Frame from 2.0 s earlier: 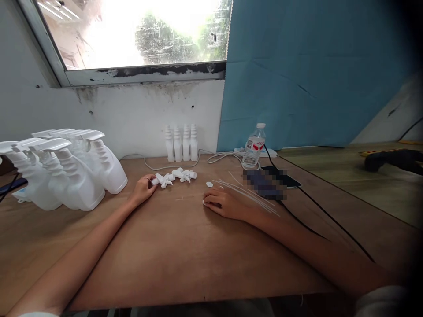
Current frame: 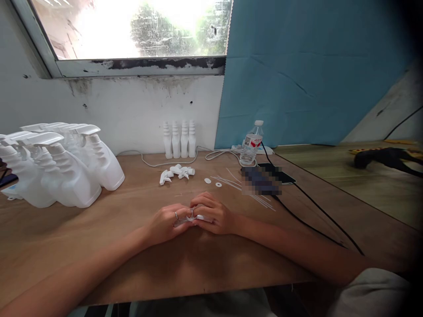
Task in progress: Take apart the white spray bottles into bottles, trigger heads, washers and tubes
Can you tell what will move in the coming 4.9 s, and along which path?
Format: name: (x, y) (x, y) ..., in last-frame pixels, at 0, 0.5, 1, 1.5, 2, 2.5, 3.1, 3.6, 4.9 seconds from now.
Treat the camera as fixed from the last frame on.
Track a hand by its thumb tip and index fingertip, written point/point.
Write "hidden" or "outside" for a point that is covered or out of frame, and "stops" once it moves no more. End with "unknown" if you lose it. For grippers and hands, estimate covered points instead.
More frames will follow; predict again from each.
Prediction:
thin translucent dip tube: hidden hidden hidden (235, 184) (227, 170) (220, 171) (218, 191) (219, 176) (216, 181)
left hand: (191, 223)/(194, 218) (190, 222)/(188, 222) (190, 224)/(194, 218) (191, 224)/(189, 209) (193, 226)/(194, 218) (193, 225)/(195, 218) (192, 225)/(195, 219) (192, 225)/(192, 222) (194, 224)/(191, 222)
right hand: (196, 221)/(194, 218) (194, 222)/(187, 214) (218, 179)/(217, 183) (244, 192)/(246, 194) (225, 176)/(226, 177) (201, 197)/(198, 187) (198, 209)/(193, 212) (194, 207)/(191, 211) (194, 211)/(191, 214)

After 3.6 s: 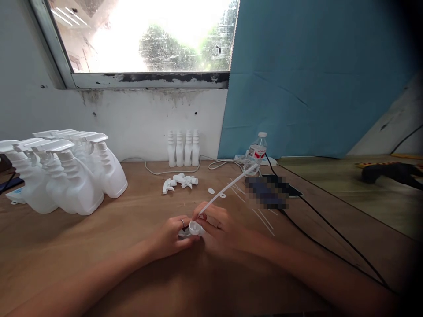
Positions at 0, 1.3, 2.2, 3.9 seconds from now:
white trigger head: (192, 230) (191, 230) (191, 230) (212, 233)
thin translucent dip tube: (225, 188) (222, 193) (211, 184) (200, 189)
left hand: (196, 238)/(196, 235) (198, 238)/(194, 235) (198, 234)/(195, 231) (176, 152)/(172, 150)
right hand: (199, 220)/(196, 224) (198, 224)/(196, 227) (201, 223)/(198, 220) (218, 236)/(206, 225)

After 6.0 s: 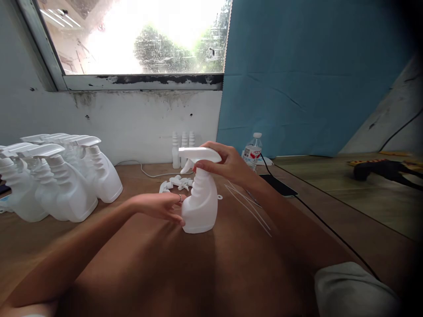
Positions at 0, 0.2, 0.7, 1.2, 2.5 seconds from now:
white trigger head: (200, 156) (196, 154) (194, 155) (194, 157) (191, 160)
white plastic bottle: (200, 204) (199, 205) (193, 207) (191, 208) (190, 211)
left hand: (185, 223)/(198, 207) (175, 166)/(187, 157) (186, 154)/(189, 149) (184, 156)/(186, 155) (180, 158)/(174, 163)
right hand: (197, 163)/(196, 160) (194, 161)/(193, 156) (197, 168)/(187, 167) (189, 174)/(183, 170) (183, 179)/(179, 173)

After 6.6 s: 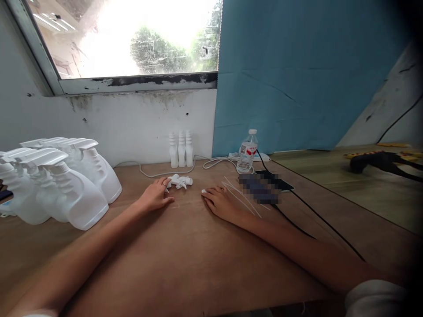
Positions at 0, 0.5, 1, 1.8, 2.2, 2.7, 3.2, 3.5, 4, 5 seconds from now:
white trigger head: (167, 184) (180, 203) (189, 221) (187, 222) (188, 222) stops
small white washer: (204, 191) (202, 198) (191, 214) hidden hidden hidden hidden hidden hidden hidden
thin translucent dip tube: hidden hidden hidden hidden hidden (237, 196) (231, 194) (217, 181) (218, 176) (192, 177)
left hand: (175, 196)/(173, 179) (177, 203)/(180, 198) (187, 222)/(191, 213) (188, 229)/(191, 222) (186, 230)/(188, 223) (185, 233)/(190, 221) (185, 234)/(189, 219) (186, 235)/(187, 216) (185, 233)/(191, 216) (188, 235)/(195, 214)
right hand: (206, 198)/(201, 197) (205, 199)/(201, 199) (201, 217)/(192, 219) (197, 223)/(189, 218) (199, 218)/(188, 212) (239, 200)/(244, 201) (229, 194)/(229, 198) (206, 195)/(202, 191) (199, 199)/(198, 205) (189, 210)/(196, 217)

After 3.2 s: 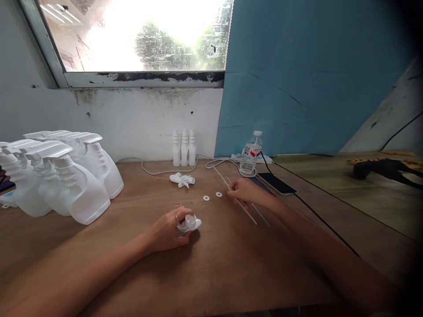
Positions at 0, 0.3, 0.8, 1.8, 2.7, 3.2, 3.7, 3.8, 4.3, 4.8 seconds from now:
white plastic bottle: (84, 195) (84, 195) (84, 195) (84, 195) (84, 195) (84, 195) (84, 195) (84, 195) (166, 157) (164, 162)
white trigger head: (190, 225) (190, 226) (190, 223) (191, 224) (190, 222) (203, 228) (228, 203) (233, 195) (294, 156) (275, 164)
thin translucent dip tube: (235, 195) (222, 181) (223, 176) (196, 175) (187, 182) (203, 184) (212, 171) (210, 170) (225, 149) (217, 160)
left hand: (187, 233)/(192, 218) (188, 234)/(190, 215) (188, 232)/(194, 214) (190, 233)/(198, 213) (191, 229)/(190, 211) (180, 189)/(175, 184) (179, 151)/(175, 148) (178, 152)/(173, 148) (160, 168)/(162, 152) (157, 174)/(160, 158)
right hand: (232, 195)/(232, 198) (211, 195)/(207, 190) (204, 198)/(201, 204) (193, 208)/(199, 216) (197, 217)/(194, 208) (213, 234)/(201, 221) (237, 212)/(226, 193) (242, 206)/(230, 189) (308, 164)/(290, 148) (293, 171)/(270, 159)

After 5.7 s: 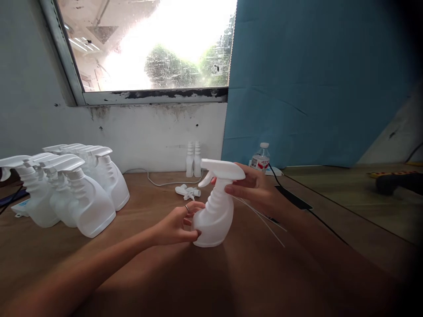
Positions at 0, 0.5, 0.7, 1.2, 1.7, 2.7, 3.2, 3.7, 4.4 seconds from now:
white plastic bottle: (214, 218) (209, 220) (206, 223) (209, 226) (209, 231) (209, 232) (213, 231) (215, 231) (175, 219)
white trigger head: (221, 172) (212, 173) (212, 171) (211, 171) (210, 173) (210, 174) (213, 175) (216, 175) (162, 167)
left hand: (200, 235)/(209, 210) (205, 191)/(205, 167) (215, 171)/(214, 163) (213, 170)/(213, 165) (211, 172)/(212, 167) (212, 174)/(209, 171) (193, 191)/(203, 170) (147, 222)/(166, 191) (154, 171)/(152, 169)
right hand: (226, 188)/(218, 174) (216, 188)/(206, 178) (217, 185)/(209, 179) (210, 186)/(206, 179) (207, 184)/(204, 182) (208, 188)/(204, 184) (204, 196)/(196, 185) (201, 190)/(198, 193) (194, 214)/(196, 183)

